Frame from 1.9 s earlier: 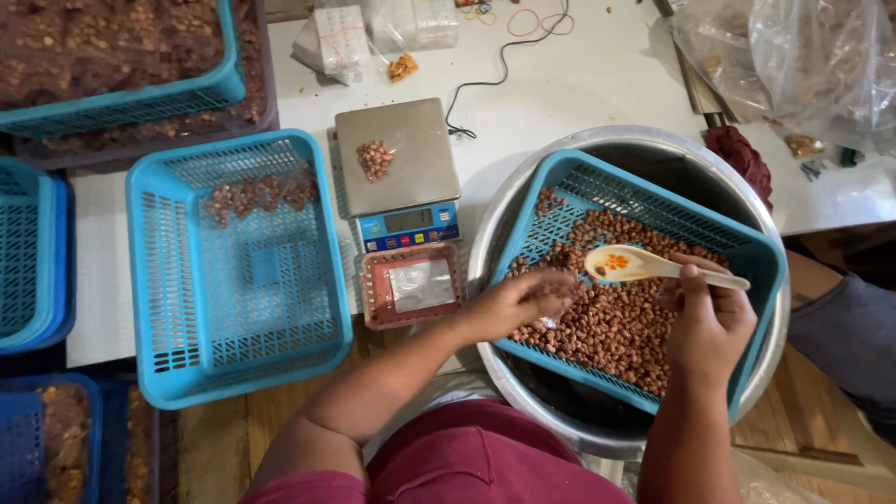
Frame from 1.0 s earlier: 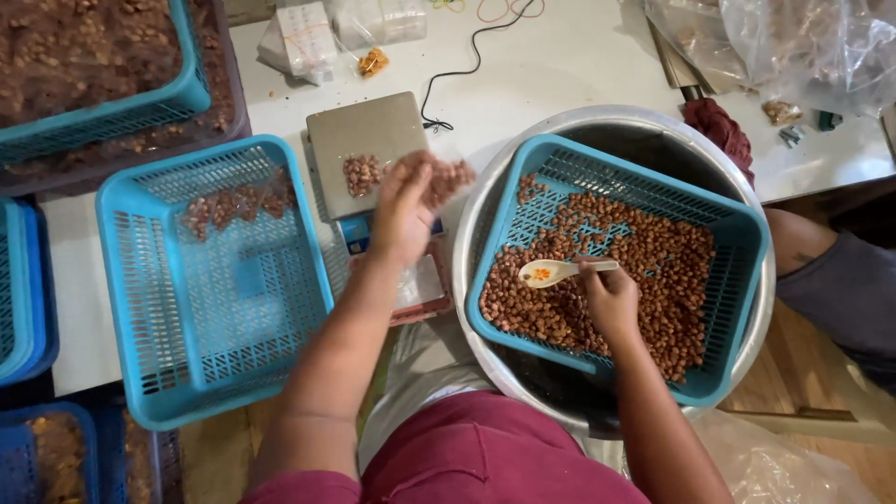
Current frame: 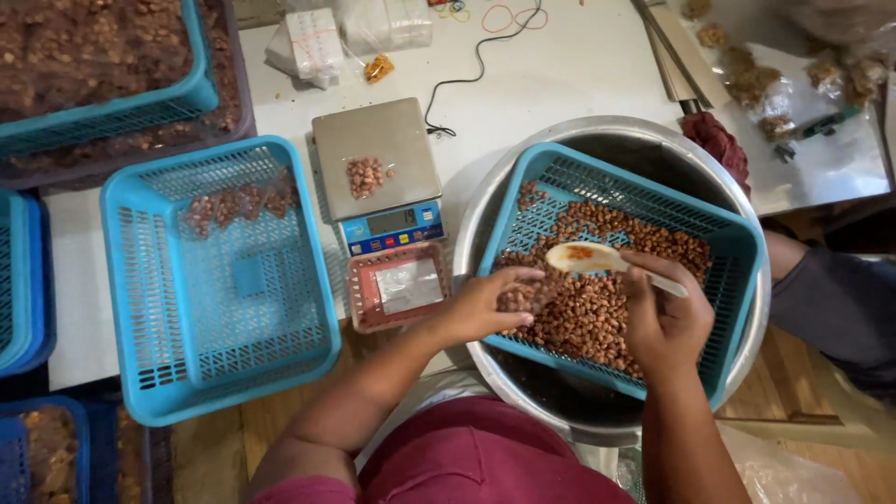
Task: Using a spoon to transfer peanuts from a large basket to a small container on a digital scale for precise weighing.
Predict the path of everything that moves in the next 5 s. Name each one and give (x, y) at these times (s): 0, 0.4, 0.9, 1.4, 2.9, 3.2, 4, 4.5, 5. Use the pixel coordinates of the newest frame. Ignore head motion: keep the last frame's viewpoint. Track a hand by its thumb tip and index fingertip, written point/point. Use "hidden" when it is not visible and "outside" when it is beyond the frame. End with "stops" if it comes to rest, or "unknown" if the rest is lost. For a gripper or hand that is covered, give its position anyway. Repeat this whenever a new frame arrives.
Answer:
white plastic spoon with orange flower: (609, 262) (622, 269) (620, 276) (679, 297) (638, 261) (617, 270) (585, 289) (585, 270) (596, 262)
small clear peanut bag: (525, 294) (388, 156) (368, 189) (270, 201) hidden hidden hidden hidden hidden
small clear peanut bag: hidden hidden hidden hidden (540, 284) (556, 294) (399, 169) (378, 168) (378, 168)
left hand: (531, 325)/(538, 276) (398, 159)/(405, 157) (350, 182)/(354, 181) (270, 207)/(268, 194) (540, 298)/(541, 283) (572, 304)/(571, 275) (409, 174)/(405, 157) (401, 300)/(403, 288) (471, 252)/(479, 254)
right hand: (637, 265)/(626, 255) (655, 270)/(646, 263) (652, 276)/(643, 266) (712, 305)/(707, 293) (671, 257)/(658, 250) (650, 273)/(632, 279) (579, 284)/(573, 293) (607, 260)/(595, 261) (624, 253)/(612, 250)

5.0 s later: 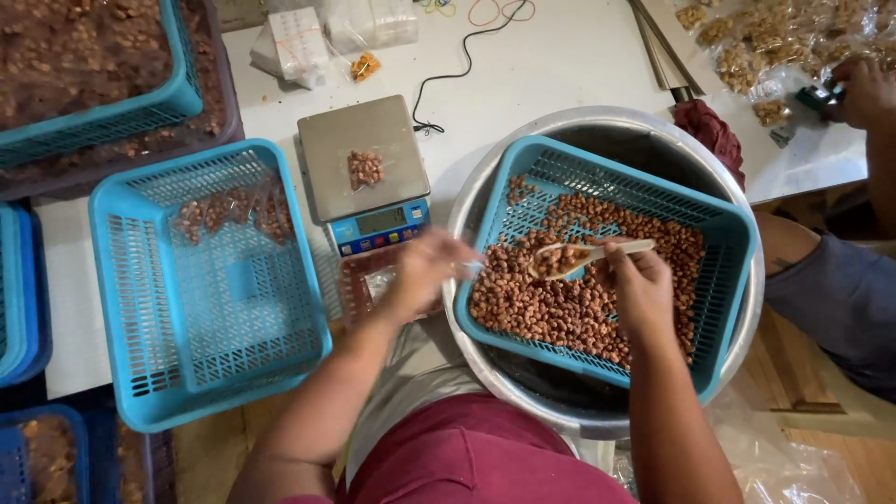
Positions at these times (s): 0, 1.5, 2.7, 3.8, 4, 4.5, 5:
white plastic spoon with orange flower: (585, 255) (650, 256) (567, 275) (646, 249) (649, 264) (648, 269) (642, 268)
small clear peanut bag: (465, 266) (339, 146) (339, 146) (339, 146) (339, 146) (322, 167) (221, 242)
small clear peanut bag: hidden hidden hidden (526, 277) (405, 203) (344, 178) (344, 178)
left hand: (458, 250)/(466, 251) (357, 162)/(361, 160) (399, 284)/(400, 272) (528, 268)/(542, 251) (414, 196)/(417, 188) (328, 157)/(312, 143) (246, 256)/(224, 232)
right hand: (614, 245)/(602, 242) (684, 253)/(674, 250) (572, 269)/(563, 267) (678, 266)/(665, 256) (681, 277)/(675, 266) stops

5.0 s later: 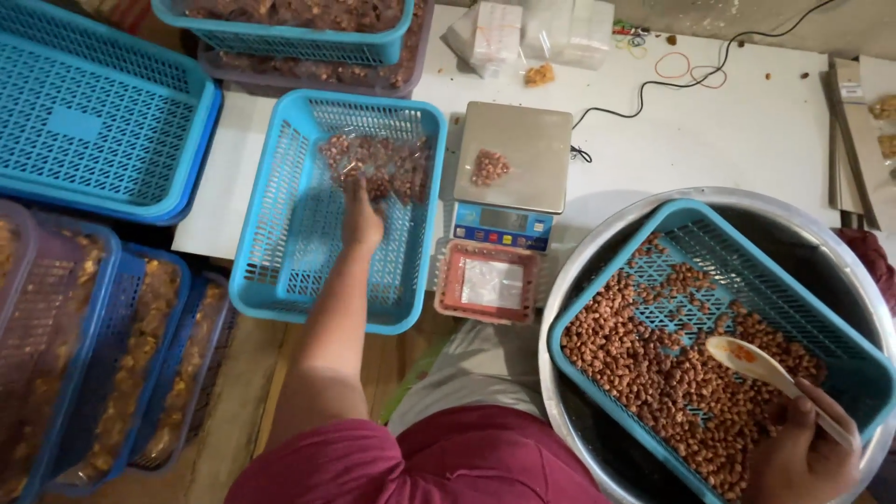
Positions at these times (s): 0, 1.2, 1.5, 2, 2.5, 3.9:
white plastic spoon with orange flower: (770, 372) (712, 343) (756, 332) (791, 342) (698, 341) (718, 370)
small clear peanut bag: (490, 168) (490, 168) (490, 168) (490, 168) (490, 168) (515, 133)
small clear peanut bag: hidden (553, 266) (637, 334) (663, 335) (522, 137) hidden
left hand: (373, 197)/(367, 169) (558, 254)/(567, 257) (651, 355)/(650, 334) (671, 333)/(683, 320) (537, 178)/(525, 134) (527, 176)/(533, 160)
right hand: (808, 399)/(806, 384) (739, 347)/(724, 339) (794, 345)/(776, 335) (834, 356)/(815, 340) (731, 355)/(718, 343) (753, 388)/(742, 377)

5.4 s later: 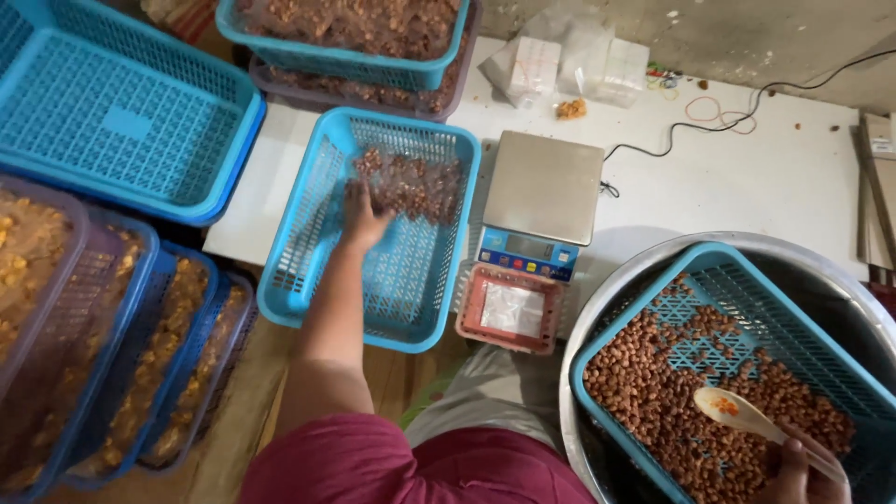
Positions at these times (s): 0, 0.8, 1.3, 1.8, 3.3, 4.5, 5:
white plastic spoon with orange flower: (756, 423) (697, 413) (740, 399) (810, 398) (759, 383) (692, 392) (770, 403)
small clear peanut bag: hidden (501, 298) (632, 336) (703, 381) (572, 206) (572, 206) (676, 373)
small clear peanut bag: hidden hidden hidden hidden (652, 363) (544, 173) (561, 182)
left hand: (390, 202)/(364, 169) (502, 321)/(511, 311) (629, 329)/(631, 328) (677, 400)/(704, 371) (650, 365)/(647, 352) (577, 221)/(577, 193) (674, 389)/(696, 362)
right hand: (795, 437)/(788, 428) (701, 408)/(684, 413) (774, 409)/(760, 399) (836, 438)/(809, 422) (802, 392)/(785, 380) (728, 401)/(707, 395) (817, 424)/(796, 409)

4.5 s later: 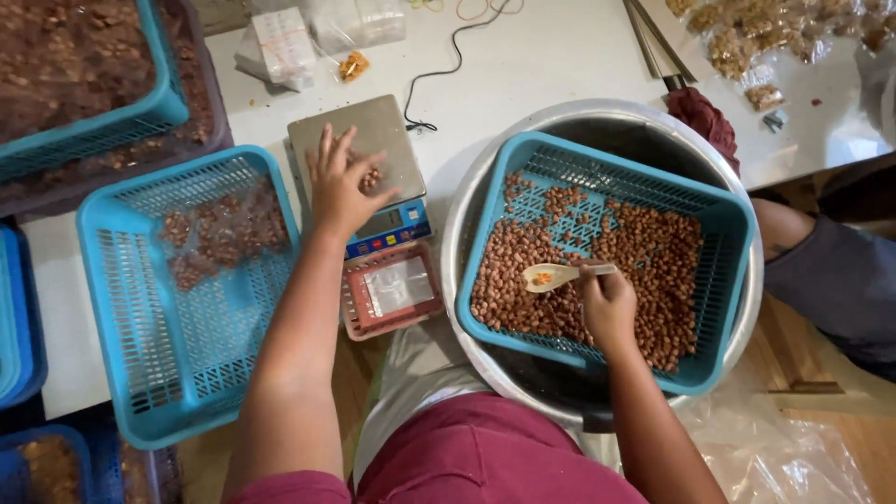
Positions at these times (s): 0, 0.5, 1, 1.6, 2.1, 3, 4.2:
white plastic spoon with orange flower: (564, 274) (605, 257) (619, 254) (604, 273) (627, 275) (596, 291) (597, 288)
small clear peanut bag: (368, 178) (521, 278) (518, 282) (368, 142) (341, 177) (341, 177) hidden
small clear peanut bag: (333, 154) (330, 163) (330, 163) (330, 163) (526, 286) (530, 297) (269, 266)
left hand: (394, 181)/(378, 155) (526, 292)/(533, 258) (518, 281)/(531, 269) (392, 162)/(369, 137) (528, 272)/(534, 247) (524, 256)/(539, 260) (256, 253)/(259, 237)
right hand: (592, 266)/(577, 270) (642, 255)/(624, 251) (654, 266)/(643, 255) (636, 276)/(628, 269) (661, 279)/(653, 274) (623, 284)/(617, 283) (622, 284)/(617, 290)

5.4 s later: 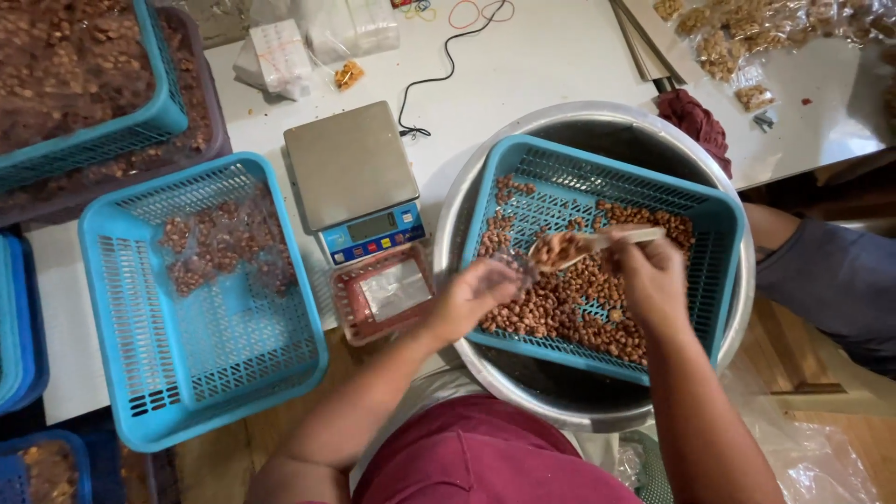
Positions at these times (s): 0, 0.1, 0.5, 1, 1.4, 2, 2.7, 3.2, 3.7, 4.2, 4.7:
white plastic spoon with orange flower: (591, 244) (606, 232) (626, 227) (560, 291) (565, 265) (565, 245) (635, 228) (625, 271) (615, 273) (642, 282) (621, 283)
small clear peanut bag: (510, 272) (528, 276) (543, 264) (379, 179) (356, 182) (356, 182) (356, 182) (356, 182) (478, 256) (525, 297) (441, 249)
small clear peanut bag: hidden hidden hidden hidden (386, 286) (457, 268) (520, 252) (332, 151) stops
left hand: (512, 292)/(511, 275) (527, 291)/(528, 273) (559, 286)/(548, 250) (392, 174)/(391, 166) (391, 304)/(391, 288) (449, 257)/(456, 254) (524, 247)/(537, 226) (375, 189)/(365, 176) (476, 243)/(473, 229) (523, 273)/(540, 267) (438, 240)/(448, 243)
right hand: (616, 240)/(608, 236) (639, 228)/(624, 223) (655, 239)/(637, 232) (561, 288)/(557, 296) (583, 258)/(571, 257) (596, 234)/(585, 233) (674, 249)/(659, 238) (658, 279)/(649, 272) (648, 281)/(639, 274) (673, 290)/(666, 283) (650, 288)/(644, 283)

